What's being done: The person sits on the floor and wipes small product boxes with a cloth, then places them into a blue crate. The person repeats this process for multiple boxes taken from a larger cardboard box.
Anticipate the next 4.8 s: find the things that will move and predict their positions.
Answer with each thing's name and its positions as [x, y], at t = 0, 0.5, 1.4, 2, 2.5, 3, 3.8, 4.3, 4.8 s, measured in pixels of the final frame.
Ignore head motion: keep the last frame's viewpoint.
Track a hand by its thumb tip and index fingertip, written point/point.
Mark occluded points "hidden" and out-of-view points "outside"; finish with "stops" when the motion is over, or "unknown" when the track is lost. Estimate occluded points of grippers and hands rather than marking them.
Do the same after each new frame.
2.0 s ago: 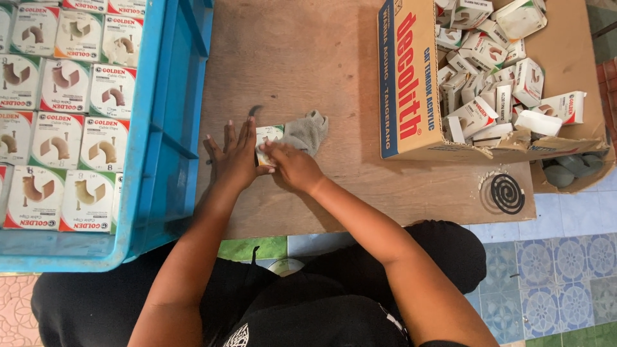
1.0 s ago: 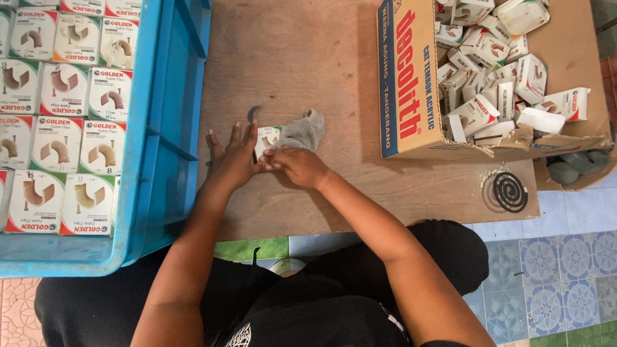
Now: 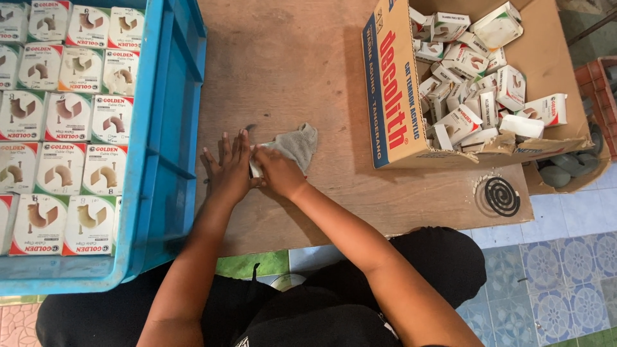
gray wiping cloth: [294, 147] [299, 143] [312, 144] stops
white and orange cable clip box: [258, 162] [261, 162] [267, 166] [269, 167] [289, 173] [289, 171] [86, 78] outside outside
left hand: [262, 180]/[244, 130] [268, 181]/[249, 139] [270, 184]/[258, 148] [264, 192]/[265, 154] [277, 201]/[282, 157] [273, 208]/[280, 154] [71, 133]/[54, 37] outside outside
right hand: [264, 169]/[257, 159] [275, 166]/[266, 146] [272, 196]/[261, 141] [278, 192]/[268, 147] [300, 204]/[289, 153] [304, 207]/[294, 147] [114, 132]/[71, 26] outside outside

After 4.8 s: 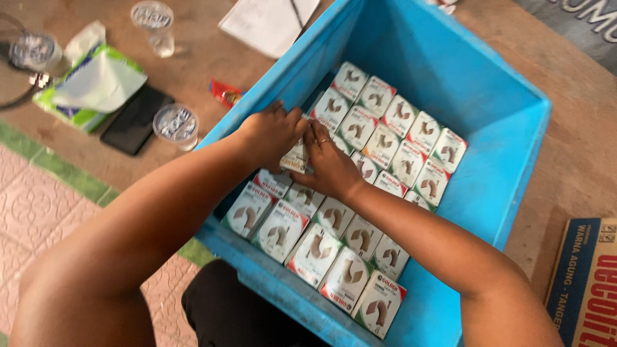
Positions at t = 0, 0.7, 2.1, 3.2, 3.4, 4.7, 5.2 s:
white and orange cable clip box: [297, 154] [275, 174] [250, 213] [289, 188] [289, 188] hidden hidden
left hand: [276, 168]/[299, 126] [273, 169]/[290, 139] [260, 200]/[260, 194] [305, 217]/[299, 175] [305, 214]/[301, 173] [536, 344]/[601, 306] [477, 341]/[498, 309]
right hand: [289, 174]/[306, 124] [263, 193]/[278, 150] [256, 225]/[271, 212] [290, 225]/[296, 169] [294, 219]/[299, 160] outside/[608, 331] outside/[495, 315]

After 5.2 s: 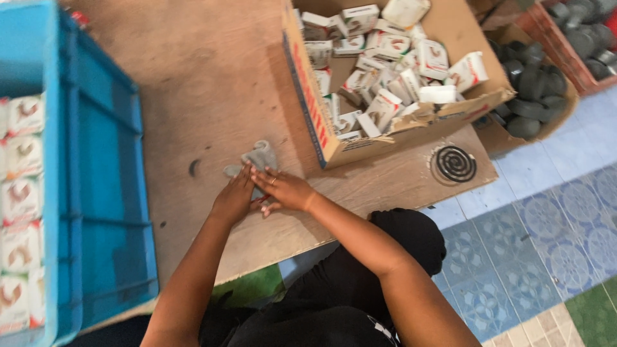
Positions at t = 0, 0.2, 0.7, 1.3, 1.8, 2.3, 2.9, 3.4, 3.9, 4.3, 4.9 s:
white and red cable clip box: hidden hidden hidden hidden [455, 45] [455, 45] [455, 45] [445, 52] [442, 52] [461, 34] [384, 55]
left hand: [261, 207]/[254, 171] [264, 208]/[257, 172] [270, 183]/[260, 127] [403, 81]/[419, 21] [445, 61]/[453, 14] [442, 71]/[445, 36] [435, 71]/[438, 35] [432, 77]/[433, 40] [426, 77]/[429, 42] [436, 63]/[441, 24] [369, 88]/[363, 31]
right hand: [265, 215]/[252, 178] [267, 216]/[255, 180] [271, 188]/[257, 137] [413, 81]/[422, 18] [449, 65]/[458, 9] [443, 63]/[446, 25] [428, 83]/[435, 27] [433, 85]/[430, 31] [432, 78]/[434, 31] [446, 62]/[454, 16] [372, 91]/[374, 17]

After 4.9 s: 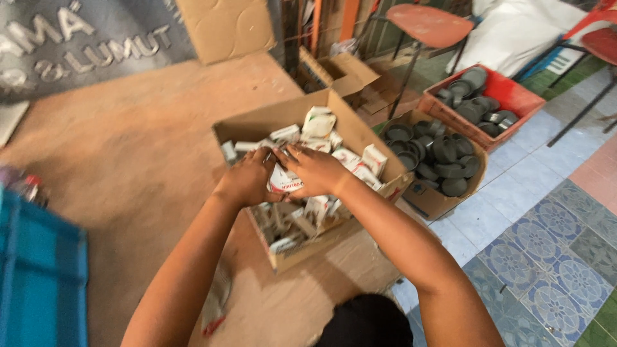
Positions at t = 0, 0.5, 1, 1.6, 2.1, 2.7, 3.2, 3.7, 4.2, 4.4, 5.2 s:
gray wiping cloth: [216, 297] [216, 297] [216, 297] [216, 297] [203, 286] [214, 275] [218, 274] [214, 280] [209, 295] [213, 286] [213, 285]
white and red cable clip box: [284, 178] [190, 250] [167, 320] [169, 332] [169, 337] [175, 334] [172, 335] stops
left hand: [285, 200]/[273, 157] [203, 270]/[184, 223] [182, 336]/[165, 295] outside/[171, 315] outside/[175, 317] [189, 346]/[178, 313] [188, 346]/[177, 313] [188, 346]/[175, 312] outside/[169, 310] stops
right hand: [287, 203]/[275, 148] [203, 276]/[181, 216] [189, 335]/[163, 292] [207, 340]/[188, 293] [204, 329]/[187, 297] [202, 307]/[192, 292] [206, 294]/[197, 288] [211, 316]/[200, 308] outside/[189, 340] outside/[189, 311] outside/[188, 312]

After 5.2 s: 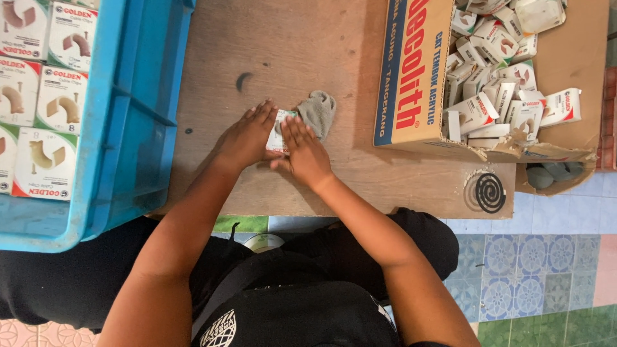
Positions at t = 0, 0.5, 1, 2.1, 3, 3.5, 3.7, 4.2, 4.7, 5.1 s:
left hand: [279, 154]/[276, 108] [277, 158]/[276, 110] [272, 155]/[276, 110] [262, 160]/[272, 93] [262, 158]/[269, 93] [261, 156]/[267, 99] [261, 156]/[266, 92] [262, 157]/[271, 94] [265, 156]/[274, 104] [267, 158]/[275, 116]
right hand: [268, 169]/[283, 122] [272, 149]/[287, 108] [266, 182]/[265, 142] [266, 186]/[264, 143] [262, 167]/[269, 124] [263, 162]/[280, 118] [255, 150]/[271, 107] [261, 168]/[268, 120] [272, 162]/[282, 118] [274, 173]/[278, 137]

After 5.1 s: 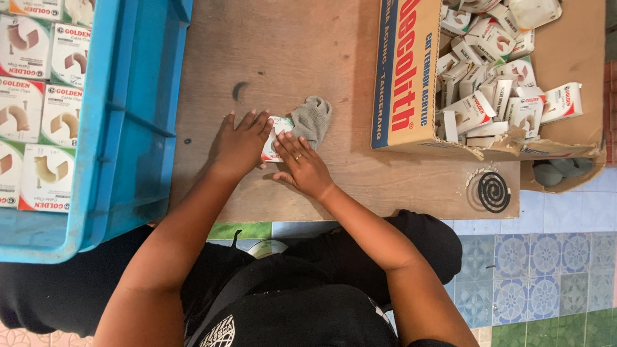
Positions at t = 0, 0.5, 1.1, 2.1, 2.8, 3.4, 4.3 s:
left hand: [264, 165]/[271, 123] [264, 164]/[271, 122] [263, 165]/[270, 123] [263, 163]/[271, 122] [262, 165]/[261, 103] [259, 165]/[266, 108] [260, 161]/[269, 114]
right hand: [272, 179]/[274, 143] [267, 187]/[276, 143] [262, 188]/[279, 143] [277, 182]/[271, 156] [260, 149]/[263, 122] [253, 164]/[265, 126] [258, 165]/[279, 124]

